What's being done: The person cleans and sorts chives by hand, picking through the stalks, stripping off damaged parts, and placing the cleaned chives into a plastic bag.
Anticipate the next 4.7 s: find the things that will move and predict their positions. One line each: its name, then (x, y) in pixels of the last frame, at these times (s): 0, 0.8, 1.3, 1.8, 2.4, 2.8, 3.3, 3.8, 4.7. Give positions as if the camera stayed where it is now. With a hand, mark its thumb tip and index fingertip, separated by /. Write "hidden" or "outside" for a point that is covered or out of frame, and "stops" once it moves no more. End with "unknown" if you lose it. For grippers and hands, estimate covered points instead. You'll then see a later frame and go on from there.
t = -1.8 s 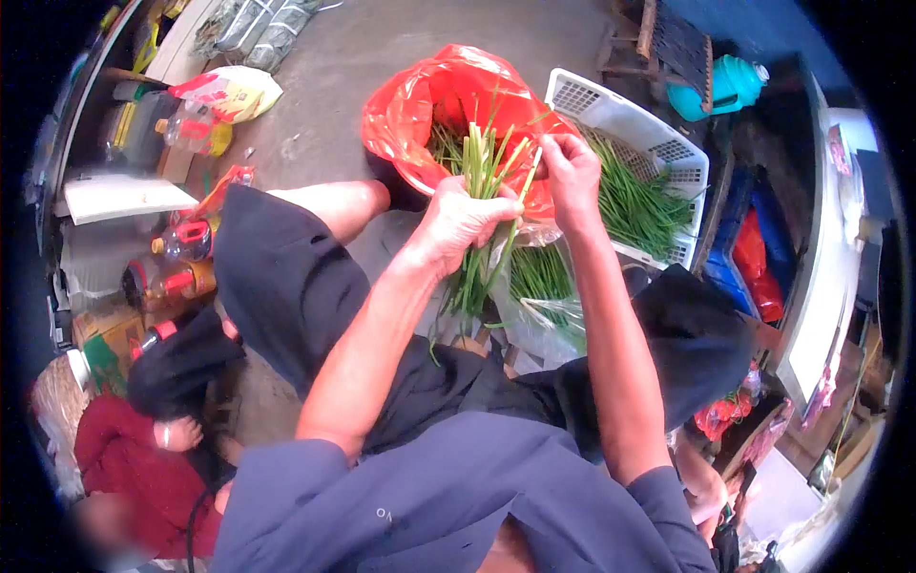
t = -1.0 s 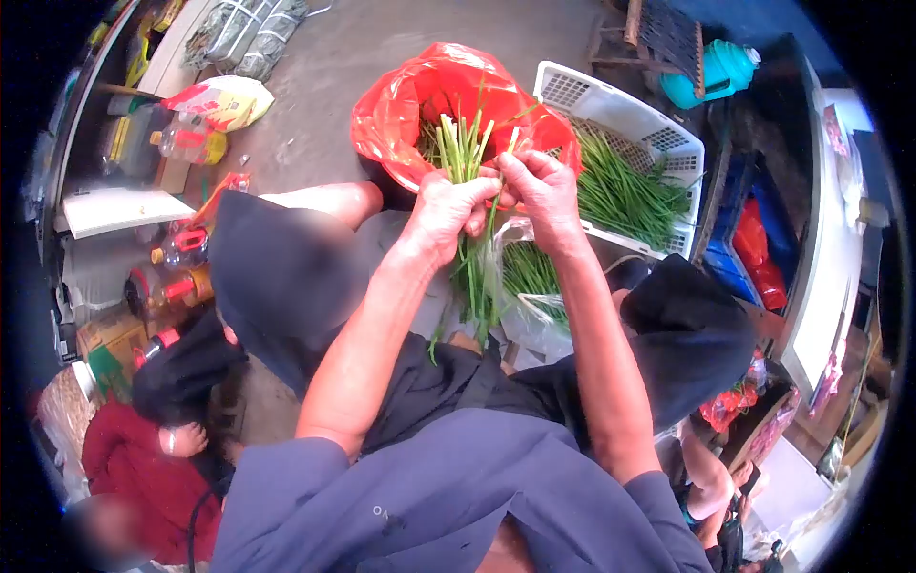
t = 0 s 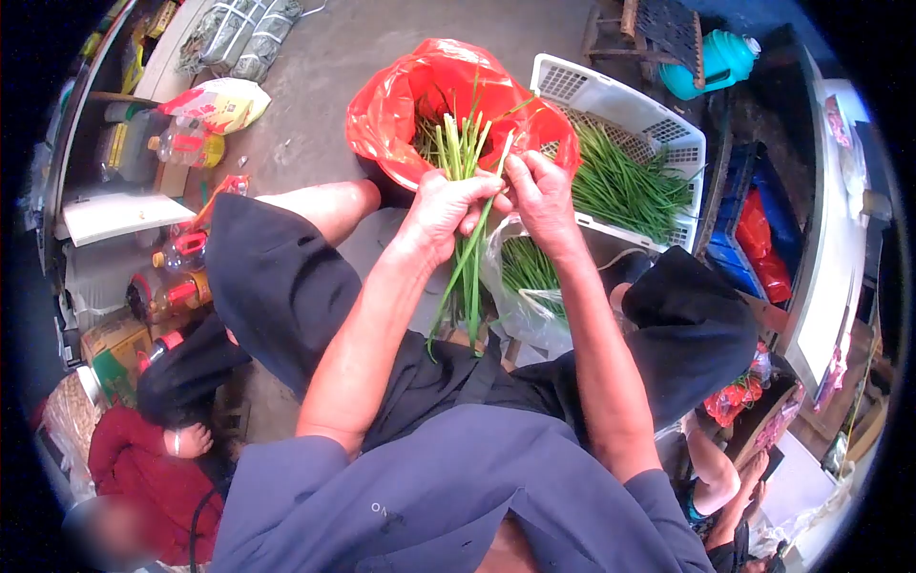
bunch of green chives: (465, 208) (456, 210) (453, 202) (456, 203) (459, 208) (455, 194) (424, 182) (343, 149) (342, 201)
left hand: (494, 180)/(499, 185) (488, 184)/(491, 192) (478, 171)/(487, 178) (481, 171)/(490, 180) (487, 182)/(498, 187) (473, 158)/(489, 167) (428, 125)/(448, 134) (341, 77)/(379, 60) (348, 141)/(378, 118)
right hand: (509, 159)/(507, 177) (529, 152)/(537, 163) (516, 124)/(513, 122) (493, 151)/(483, 162) (520, 145)/(513, 154) (495, 152)/(498, 136) (549, 183)/(546, 206) (526, 246)/(528, 243) (519, 236)/(524, 227)

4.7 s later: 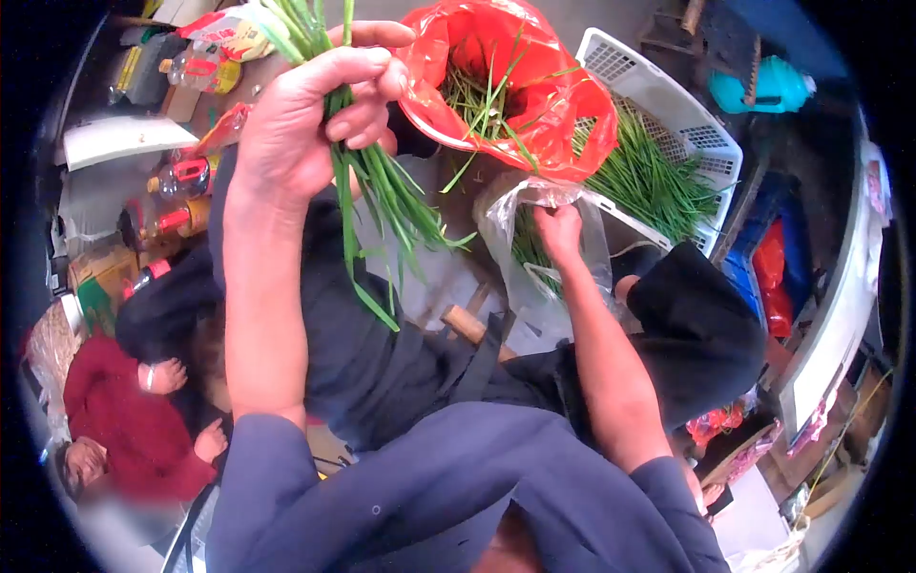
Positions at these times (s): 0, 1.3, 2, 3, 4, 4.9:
bunch of green chives: (351, 129) (503, 226) (497, 230) (488, 220) (432, 134) (398, 112)
left hand: (371, 59)/(411, 40) (567, 227)/(560, 212) (562, 219)/(550, 218) (560, 217)/(555, 199) (457, 64)/(480, 84) (426, 61)/(448, 64)
right hand: (536, 208)/(543, 199) (594, 188)/(579, 191) (576, 192)/(561, 209) (591, 179)/(576, 196) (528, 229)/(531, 231) (513, 198)/(516, 194)

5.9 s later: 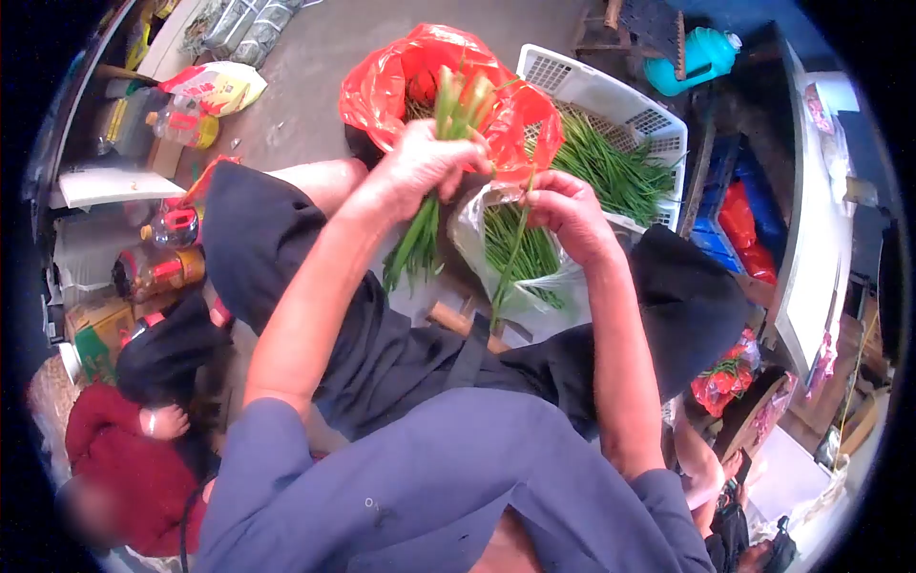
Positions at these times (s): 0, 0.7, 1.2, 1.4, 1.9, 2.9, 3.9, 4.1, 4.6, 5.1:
bunch of green chives: (437, 175) (467, 206) (456, 199) (446, 199) (431, 180) (443, 184) (439, 186) (437, 176) (433, 149) (430, 138)
single chive stalk: (514, 246) (507, 225) (492, 217) (475, 210) (457, 192) (463, 198) (466, 203) (460, 188) (449, 152) hidden
left hand: (481, 151)/(483, 150) (521, 185)/(526, 179) (506, 184)/(500, 181) (491, 180)/(489, 181) (465, 151)/(466, 156) (481, 150)/(487, 155) (479, 154)/(488, 167) (471, 141)/(484, 157) (454, 113)/(469, 124) (461, 110)/(464, 120)
right hand: (529, 197)/(525, 190) (545, 163)/(529, 166) (513, 177)/(508, 183) (519, 156)/(517, 163) (501, 71)/(495, 73) (494, 132)/(479, 144) (517, 105)/(510, 111) (486, 100)/(497, 76) (511, 218)/(521, 230) (487, 201)/(491, 194)

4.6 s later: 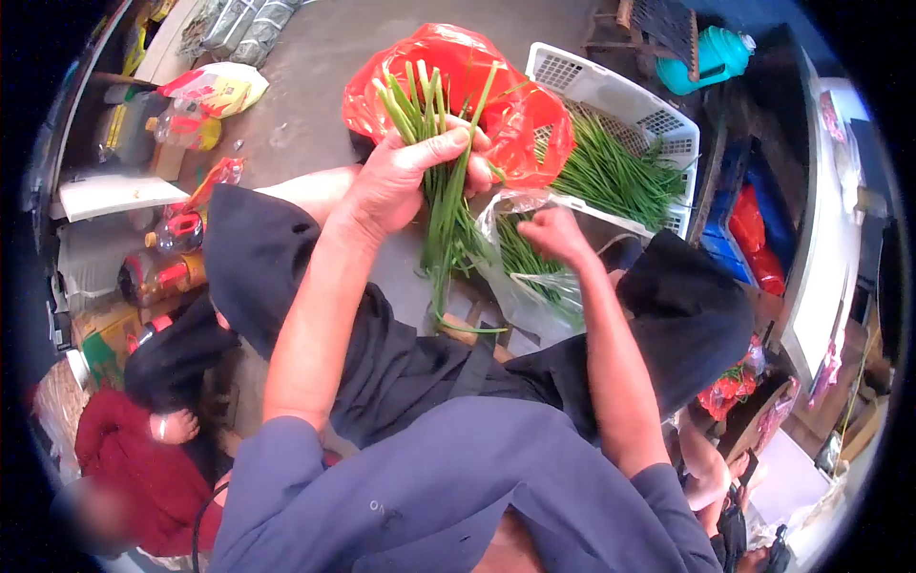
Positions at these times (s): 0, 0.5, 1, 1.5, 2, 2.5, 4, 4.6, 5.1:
bunch of green chives: (441, 169) (438, 156) (436, 166) (474, 228) (476, 217) (471, 218) (471, 213) (415, 181) (379, 163)
thin wilted chive leaf: hidden hidden hidden hidden hidden hidden hidden (507, 178) (471, 104)
left hand: (463, 131)/(479, 141) (470, 125)/(474, 135) (475, 130)/(474, 137) (533, 218)/(531, 208) (527, 201)/(528, 190) (518, 200)/(519, 191) (513, 196)/(509, 191) (448, 149)/(446, 155) (414, 134)/(415, 139)
right hand: (520, 226)/(530, 238) (496, 206)/(499, 199) (513, 225)/(519, 223) (537, 197)/(533, 205) (549, 174)/(533, 184) (530, 184)/(523, 196) (524, 188)/(522, 196) (580, 122)/(578, 131) (530, 69)/(528, 72)

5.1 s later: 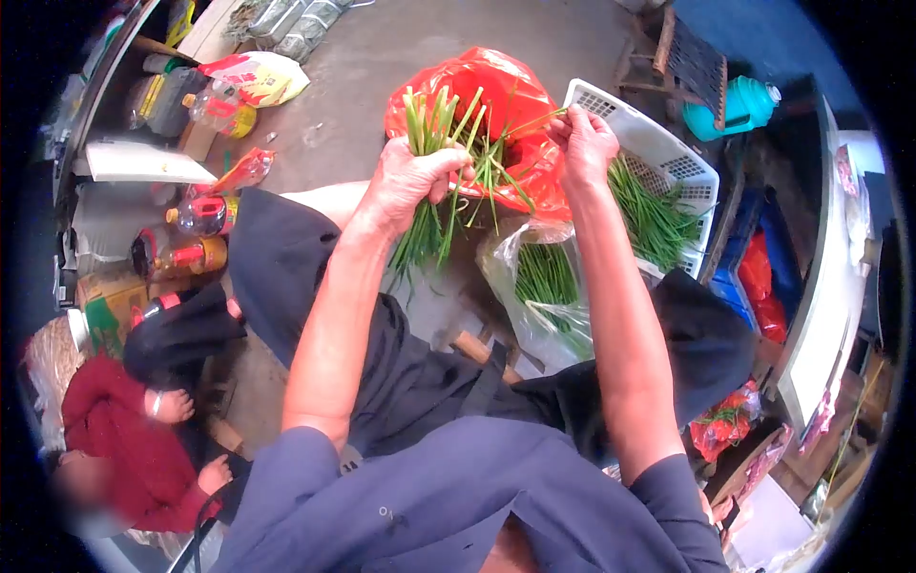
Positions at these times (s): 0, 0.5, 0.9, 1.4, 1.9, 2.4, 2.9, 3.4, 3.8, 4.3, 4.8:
bunch of green chives: (426, 179) (452, 190) (461, 199) (463, 198) (464, 206) (463, 208) (458, 203) (460, 202) (453, 193) (457, 198) (446, 178)
left hand: (464, 157)/(464, 162) (486, 163)/(492, 164) (494, 169)/(501, 171) (493, 168)/(498, 169) (496, 177)/(502, 180) (494, 180)/(498, 188) (487, 172)/(489, 177) (490, 176)/(491, 179) (486, 165)/(487, 171) (488, 170)/(491, 173) (468, 146)/(473, 153)
right hand: (572, 107)/(570, 110) (499, 146)/(493, 148) (508, 156)/(498, 161) (509, 157)/(497, 163) (512, 167)/(502, 178) (529, 154)/(521, 163) (527, 132)/(514, 144) (506, 151)/(508, 166) (536, 154)/(528, 164) (508, 144)/(501, 151) (540, 191)/(539, 186)

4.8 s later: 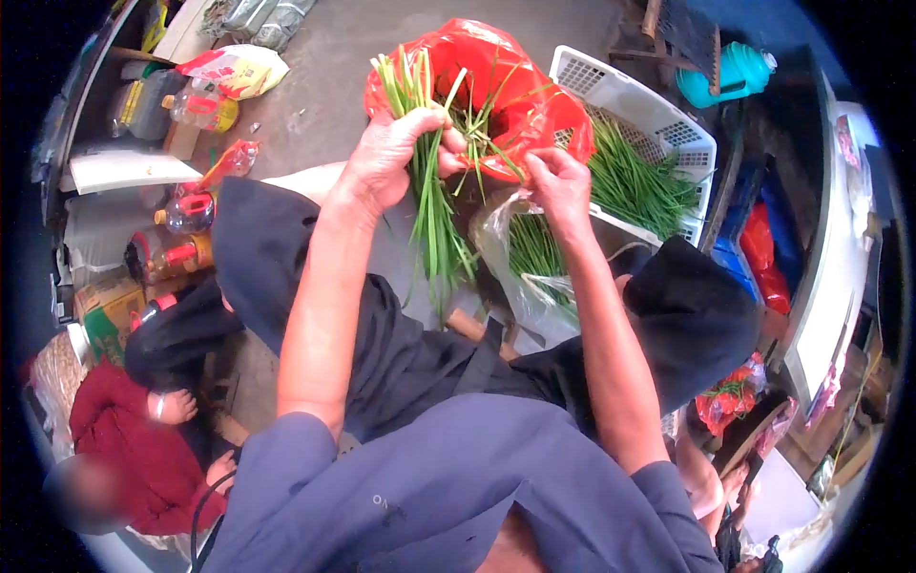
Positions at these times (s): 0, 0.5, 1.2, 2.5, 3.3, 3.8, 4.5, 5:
bunch of green chives: (424, 150) (429, 157) (433, 149) (491, 213) (491, 210) (482, 203) (450, 190) (449, 175)
left hand: (444, 115)/(450, 123) (454, 121)/(452, 118) (457, 127)/(458, 120) (536, 199)/(541, 195) (540, 201)/(532, 196) (525, 183)/(519, 179) (484, 159)/(486, 159) (472, 135)/(476, 140)
right hand: (528, 160)/(527, 155) (526, 238)/(525, 241) (508, 217)/(510, 200) (558, 174)/(547, 175) (553, 170)/(546, 182) (538, 178)/(528, 179) (530, 92)/(527, 97) (503, 101)/(491, 110)

